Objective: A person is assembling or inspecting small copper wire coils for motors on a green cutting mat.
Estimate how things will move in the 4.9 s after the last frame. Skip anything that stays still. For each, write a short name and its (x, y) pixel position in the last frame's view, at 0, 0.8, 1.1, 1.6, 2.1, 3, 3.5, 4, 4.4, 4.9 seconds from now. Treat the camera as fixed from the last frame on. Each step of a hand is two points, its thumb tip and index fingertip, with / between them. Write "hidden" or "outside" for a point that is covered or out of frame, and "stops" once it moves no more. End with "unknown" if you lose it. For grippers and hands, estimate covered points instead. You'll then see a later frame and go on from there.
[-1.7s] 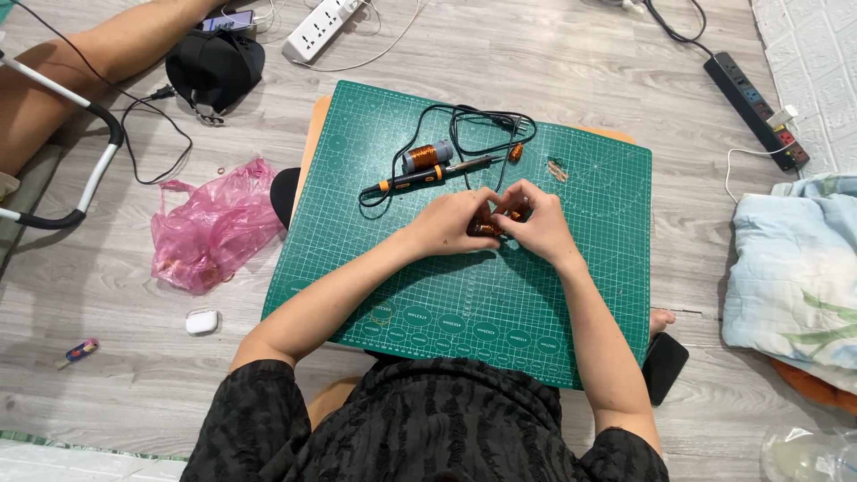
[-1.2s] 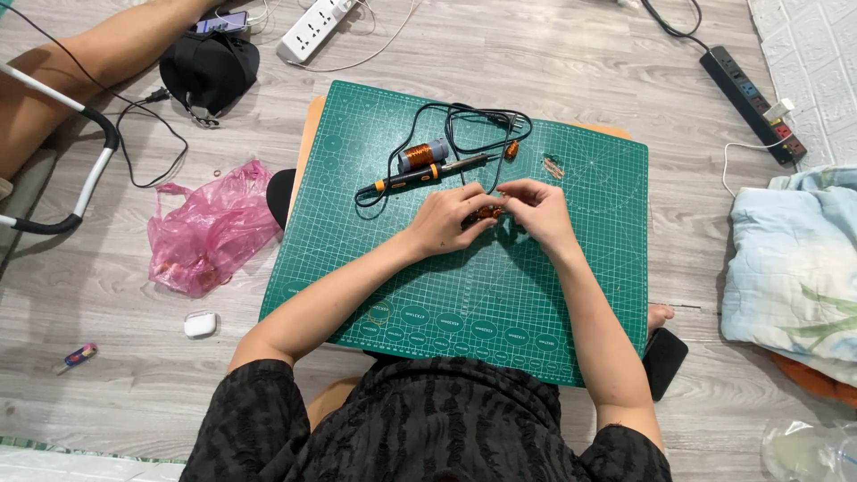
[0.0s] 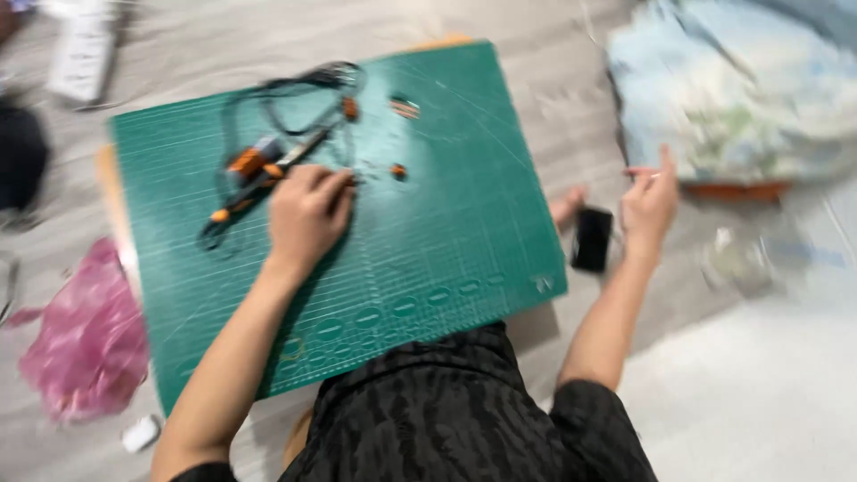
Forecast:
motor armature with copper windings: hidden (380, 180) (372, 184) (350, 184) (327, 214) (315, 195) stops
left hand: (348, 186)/(348, 174) (386, 172)/(386, 162) (379, 176)/(379, 166) (359, 187)/(359, 168) (367, 199)/(366, 177) (361, 172)/(355, 150) (363, 178)/(359, 166) (361, 179)/(355, 149) (359, 179)/(348, 152) (352, 171)/(345, 153)
right hand: (645, 173)/(665, 146) (661, 280)/(661, 266) (653, 281)/(647, 267) (678, 280)/(670, 260) (491, 179)/(487, 156) (363, 168)/(357, 161) (366, 169)/(364, 157) (368, 161)/(364, 156) (366, 157)/(359, 154) (362, 168)/(354, 165)

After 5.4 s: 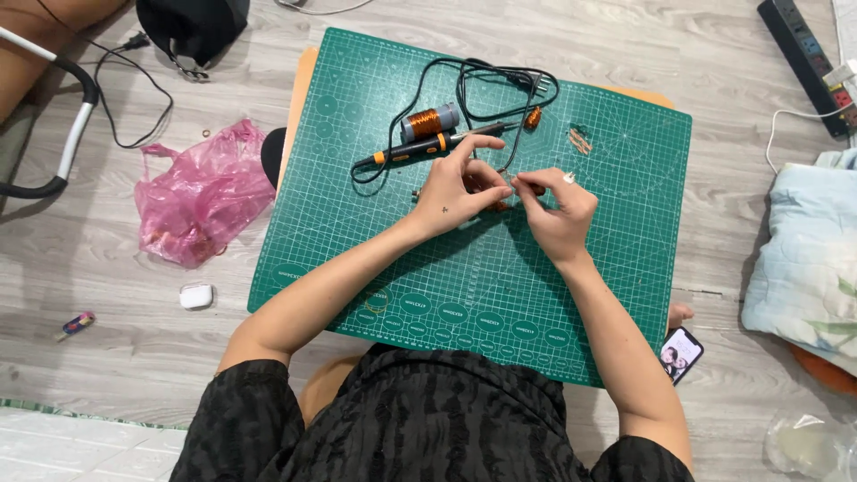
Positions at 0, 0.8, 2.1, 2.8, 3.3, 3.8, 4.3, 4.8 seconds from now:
small round copper wire coil: (537, 189) hidden (544, 206) (540, 201) (543, 199) (548, 194) (555, 203) (571, 191)
left hand: (508, 193)/(509, 153) (508, 194)/(513, 182) (507, 196)/(504, 199) (504, 199)/(499, 197) (503, 192)/(500, 196) (504, 192)/(505, 191) (498, 187)/(503, 186) (502, 196)/(502, 194)
right hand: (516, 176)/(516, 176) (515, 179)/(512, 175) (513, 212)/(510, 216) (515, 198)/(512, 194) (517, 192)/(509, 195) (519, 184)/(514, 189) (522, 210)/(520, 214) (540, 177)/(534, 180)

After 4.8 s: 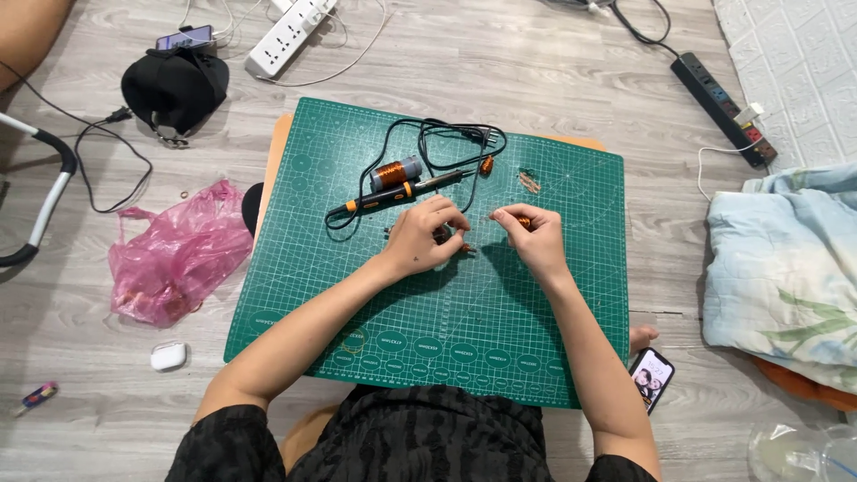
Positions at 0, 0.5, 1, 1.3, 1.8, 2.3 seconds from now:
small round copper wire coil: (525, 224) (513, 230) (526, 222) (548, 213) (559, 210) hidden
left hand: (464, 232)/(464, 230) (470, 229)/(466, 228) (469, 233)/(467, 232) (464, 227)/(465, 228) (449, 211)/(451, 210) (440, 195)/(443, 198)
right hand: (496, 213)/(491, 216) (486, 216)/(478, 215) (509, 201)/(501, 201) (537, 189)/(526, 189) (544, 188)/(537, 187) (515, 197)/(508, 196)

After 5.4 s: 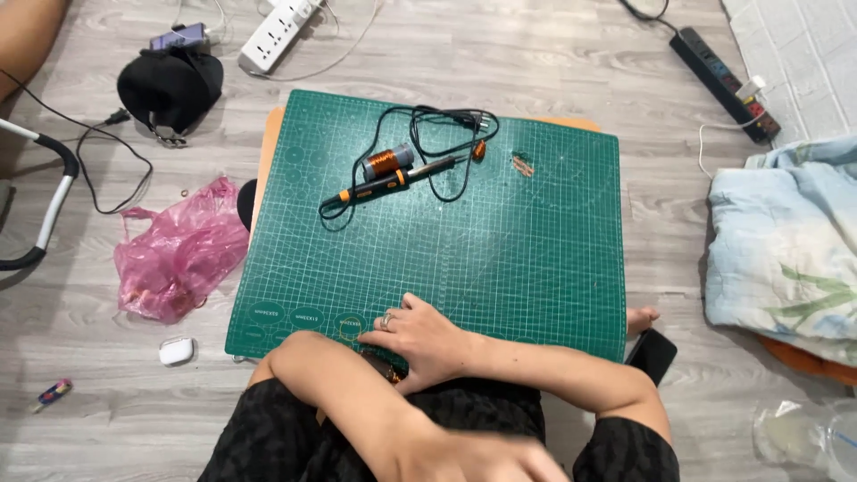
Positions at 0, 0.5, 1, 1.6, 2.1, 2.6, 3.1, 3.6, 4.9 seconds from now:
motor armature with copper windings: (384, 368) (391, 358) (408, 328) (458, 208) (435, 201) (427, 207) stops
right hand: (382, 391)/(367, 339) (384, 363)/(368, 343) (394, 337)/(400, 325) (477, 204)/(488, 180) (548, 166)/(528, 173) (483, 190)/(464, 193) (477, 197)/(473, 187) (477, 199)/(475, 194) (476, 218)/(481, 200)

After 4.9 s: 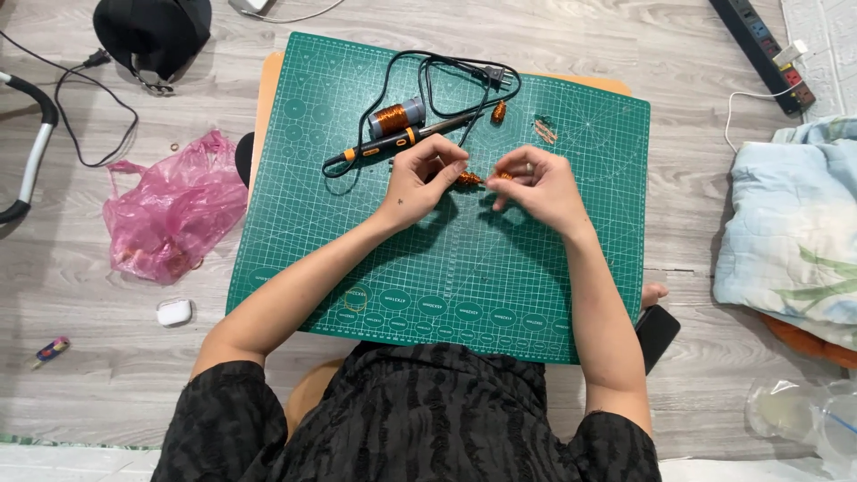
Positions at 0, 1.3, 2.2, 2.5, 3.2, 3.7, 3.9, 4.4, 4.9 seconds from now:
motor armature with copper windings: (439, 171) (439, 171) (439, 171) (439, 171) (439, 171) (439, 182) (440, 182) (416, 146) (400, 138)
small round copper wire coil: (503, 177) (522, 168) hidden hidden hidden hidden hidden hidden hidden
left hand: (466, 161)/(473, 155) (469, 167)/(476, 165) (457, 157)/(462, 165) (460, 159)/(463, 166) (465, 179)/(466, 162) (460, 194)/(460, 175) (462, 191)/(462, 173) (443, 140)/(442, 130) (418, 123)/(421, 112)
right hand: (489, 188)/(495, 168) (528, 154)/(514, 148) (534, 165)/(525, 170) (552, 134)/(540, 134) (533, 142)/(533, 137) (503, 158)/(507, 158) (461, 212)/(471, 183) (475, 187)/(472, 185) (503, 172)/(491, 185)

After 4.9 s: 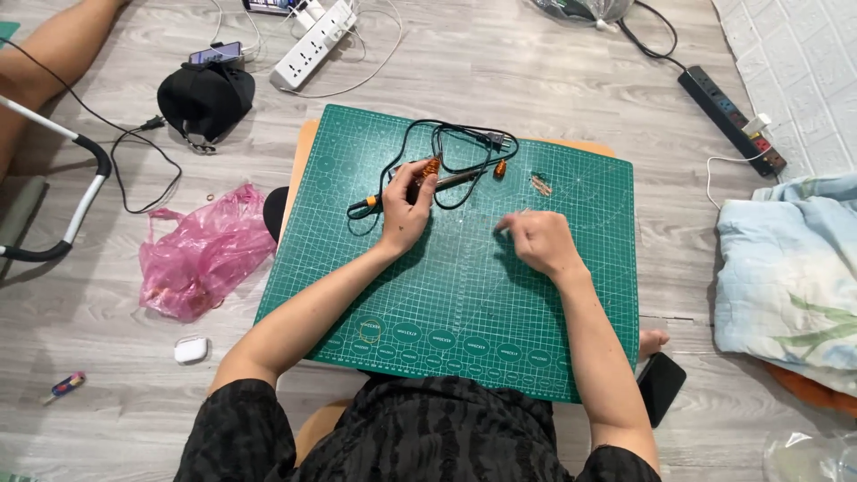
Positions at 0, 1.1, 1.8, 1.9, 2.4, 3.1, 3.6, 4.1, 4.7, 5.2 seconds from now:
motor armature with copper windings: (418, 186) (442, 205) (446, 216) (448, 218) (448, 217) (448, 219) (462, 242) (463, 239) (448, 228) (450, 235)
left hand: (432, 174)/(435, 166) (464, 202)/(467, 186) (453, 189)/(470, 196) (459, 192)/(469, 206) (459, 197)/(474, 194) (459, 200)/(469, 205) (482, 248)/(489, 234) (483, 245)/(493, 244) (460, 206)/(470, 210) (462, 213)/(475, 212)
right hand: (506, 217)/(495, 229) (494, 222)/(485, 222) (495, 235)/(472, 221) (493, 236)/(470, 222) (501, 228)/(480, 216) (497, 221)/(482, 212) (494, 222)/(490, 216) (491, 223)/(490, 226) (483, 223)/(470, 222) (482, 230)/(473, 222)

